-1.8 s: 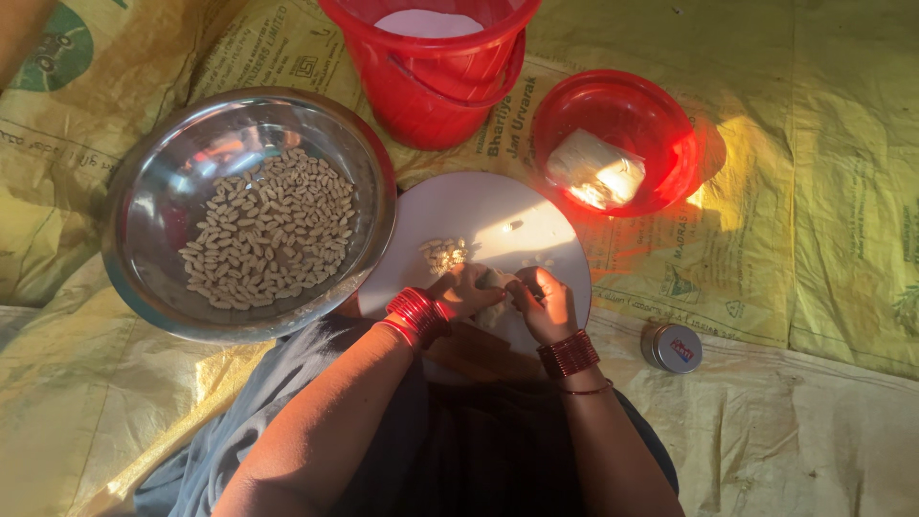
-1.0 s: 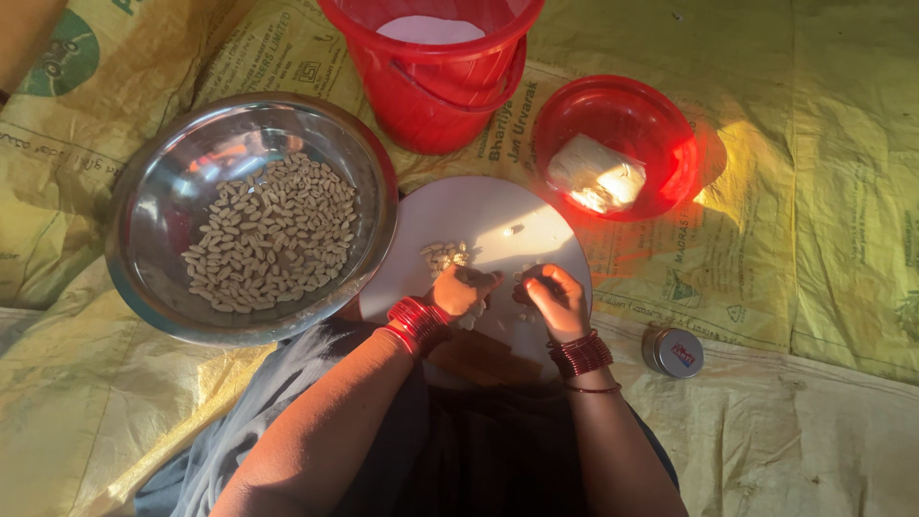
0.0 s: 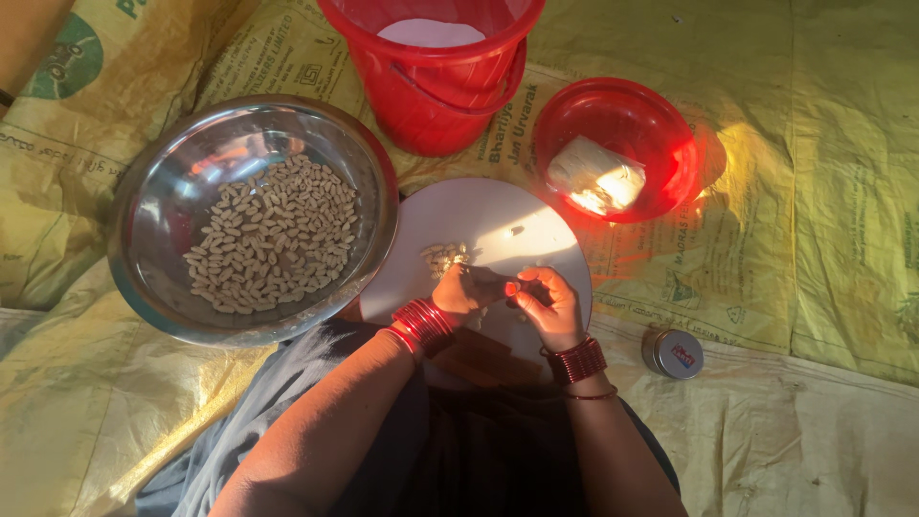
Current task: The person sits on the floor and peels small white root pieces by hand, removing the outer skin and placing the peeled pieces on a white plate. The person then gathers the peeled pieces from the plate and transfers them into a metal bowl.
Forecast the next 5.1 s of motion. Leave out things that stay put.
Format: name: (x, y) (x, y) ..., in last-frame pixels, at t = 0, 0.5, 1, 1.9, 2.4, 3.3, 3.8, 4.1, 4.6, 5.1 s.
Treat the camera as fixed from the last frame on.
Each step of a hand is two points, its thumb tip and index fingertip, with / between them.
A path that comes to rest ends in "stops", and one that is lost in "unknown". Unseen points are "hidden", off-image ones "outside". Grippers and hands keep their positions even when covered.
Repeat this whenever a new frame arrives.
pale lump of dough: (480, 306) (467, 319) (466, 318) (463, 315) (472, 317) (475, 323) (475, 324) (473, 325) (471, 328) (494, 288)
left hand: (511, 288)/(514, 285) (500, 291)/(498, 299) (498, 289)/(504, 291) (497, 289)/(500, 281) (495, 266)/(500, 283) (503, 263)/(512, 306) (501, 271)/(499, 287) (498, 268)/(506, 292) (513, 296)/(513, 291) (513, 292)/(514, 278)
right hand: (515, 293)/(520, 276) (504, 300)/(510, 288) (568, 263)/(560, 260) (550, 277)/(553, 271) (513, 294)/(508, 288) (513, 290)/(516, 288) (515, 297)/(504, 292) (501, 308)/(499, 301) (536, 275)/(540, 262) (527, 287)/(525, 276)

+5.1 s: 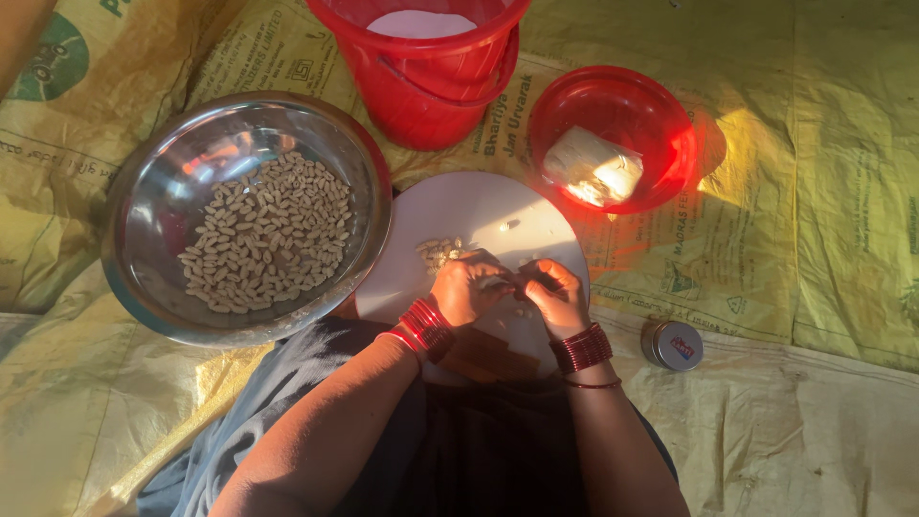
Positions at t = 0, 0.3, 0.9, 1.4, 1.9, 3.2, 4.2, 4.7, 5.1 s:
brown wooden comb-like board: (482, 356) (482, 356) (482, 356) (482, 356) (482, 356) (482, 356) (482, 356) (457, 346) (434, 362)
pale lump of dough: (491, 284) (486, 286) (480, 315) (478, 315) (474, 321) (464, 313) (434, 291) (426, 282) (398, 272)
left hand: (511, 288)/(512, 274) (501, 285)/(514, 278) (513, 284)/(515, 287) (509, 281)/(510, 286) (510, 275)/(508, 304) (486, 282)/(486, 286) (443, 247)/(452, 232) (429, 248)/(444, 232) (386, 218)/(400, 216)
right hand: (526, 283)/(524, 271) (525, 283)/(527, 276) (522, 291)/(527, 274) (522, 293)/(523, 284) (518, 288)/(532, 258) (569, 266)/(585, 252) (565, 271)/(576, 266) (527, 303)/(517, 296) (451, 354)/(490, 321)

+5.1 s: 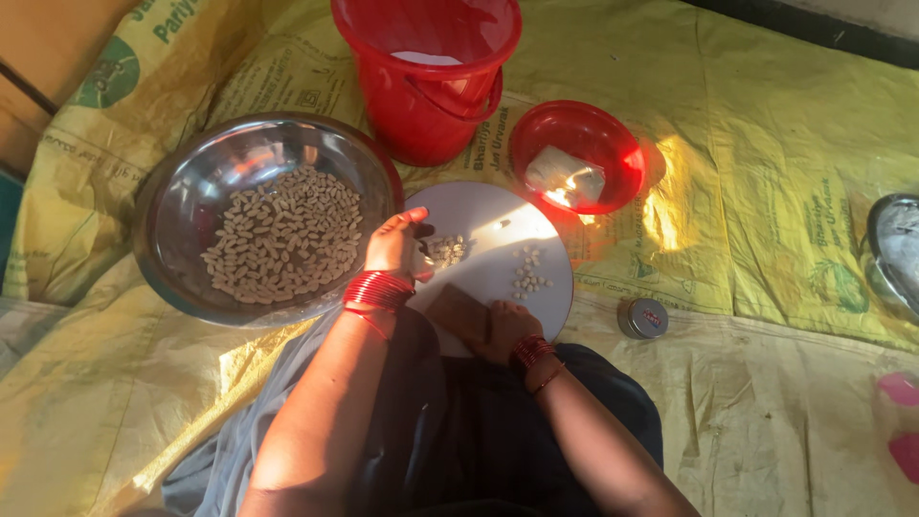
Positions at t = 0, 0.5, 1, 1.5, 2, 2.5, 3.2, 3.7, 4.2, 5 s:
bunch of small white pieces: (447, 251) (447, 251) (447, 251) (453, 261) (440, 284) (443, 276) (439, 281) (431, 276) (426, 274) (443, 279)
pale lump of dough: (421, 264) (424, 285) (459, 289) (484, 252) (475, 281) (481, 281) (489, 282) stops
left hand: (412, 217)/(424, 216) (418, 234)/(428, 238) (470, 270)/(448, 243) (449, 256)/(437, 231) (428, 273)/(433, 262) (436, 287)/(430, 262) (439, 293)/(428, 268) (437, 255)/(440, 267) (434, 251)/(432, 260) (424, 281)/(416, 277)
right hand: (464, 340)/(494, 313) (486, 311)/(505, 288) (518, 284)/(524, 271) (470, 264)/(476, 241) (474, 289)/(473, 278) (456, 285)/(450, 259) (447, 291)/(435, 249) (450, 270)/(446, 247) (484, 264)/(480, 250) (434, 294)/(435, 284)

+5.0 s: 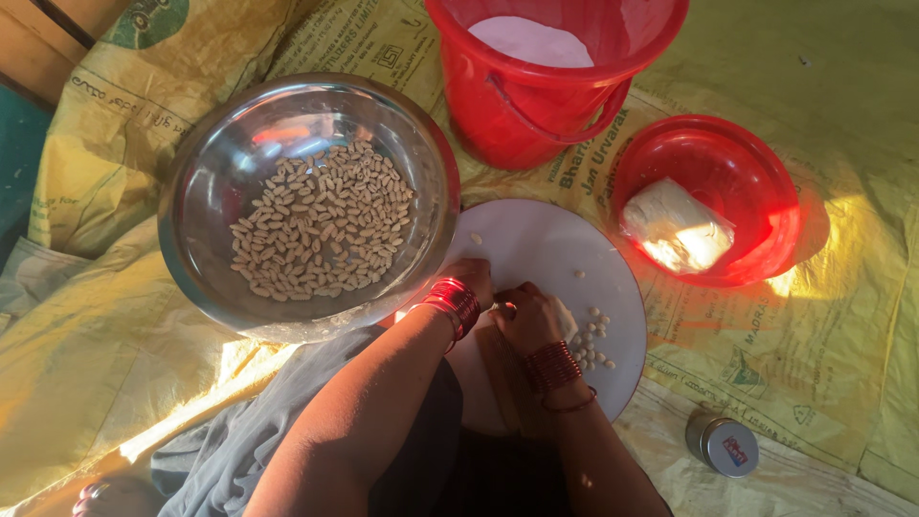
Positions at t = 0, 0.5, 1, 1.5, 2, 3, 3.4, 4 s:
bunch of small white pieces: (511, 291) (523, 297) (536, 306) (605, 303) (571, 299) (666, 348) (665, 351) (694, 368)
pale lump of dough: (564, 317) hidden hidden hidden hidden (598, 303) stops
left hand: (488, 286)/(481, 276) (529, 283)/(523, 289) (544, 251)/(538, 260) (487, 267)/(493, 241) (536, 270)/(544, 254) (477, 281)/(473, 247) (379, 300)/(384, 288) (274, 365)/(297, 354)
right hand: (494, 310)/(498, 299) (550, 279)/(533, 275) (549, 274)/(536, 272) (637, 287)/(624, 261) (599, 286)/(583, 265) (705, 345)/(686, 316) (713, 353)/(688, 317) (733, 376)/(733, 330)

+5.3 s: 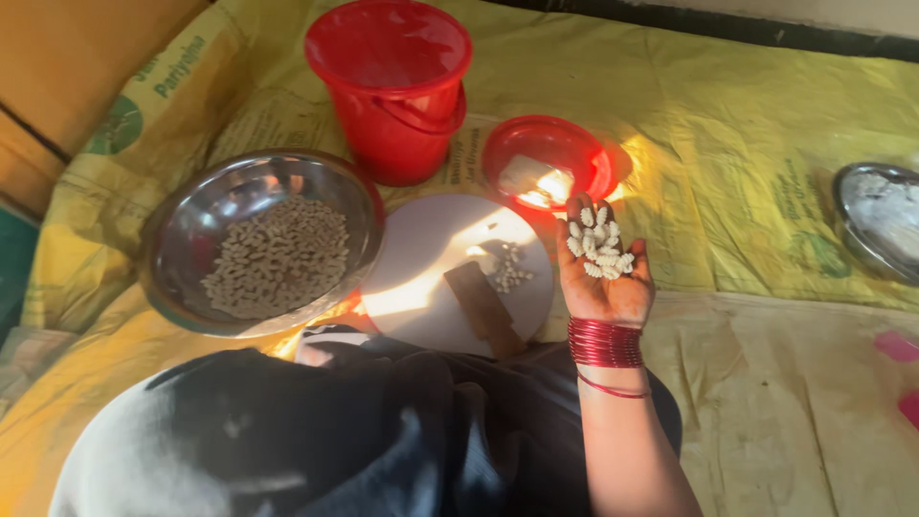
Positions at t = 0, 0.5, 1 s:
bunch of small white pieces: (599, 243) (500, 159) (478, 243)
left hand: (208, 325)/(214, 329) (157, 280)/(171, 282) (234, 303)/(171, 310)
right hand: (640, 236)/(606, 199) (542, 151)/(493, 115) (503, 234)/(474, 211)

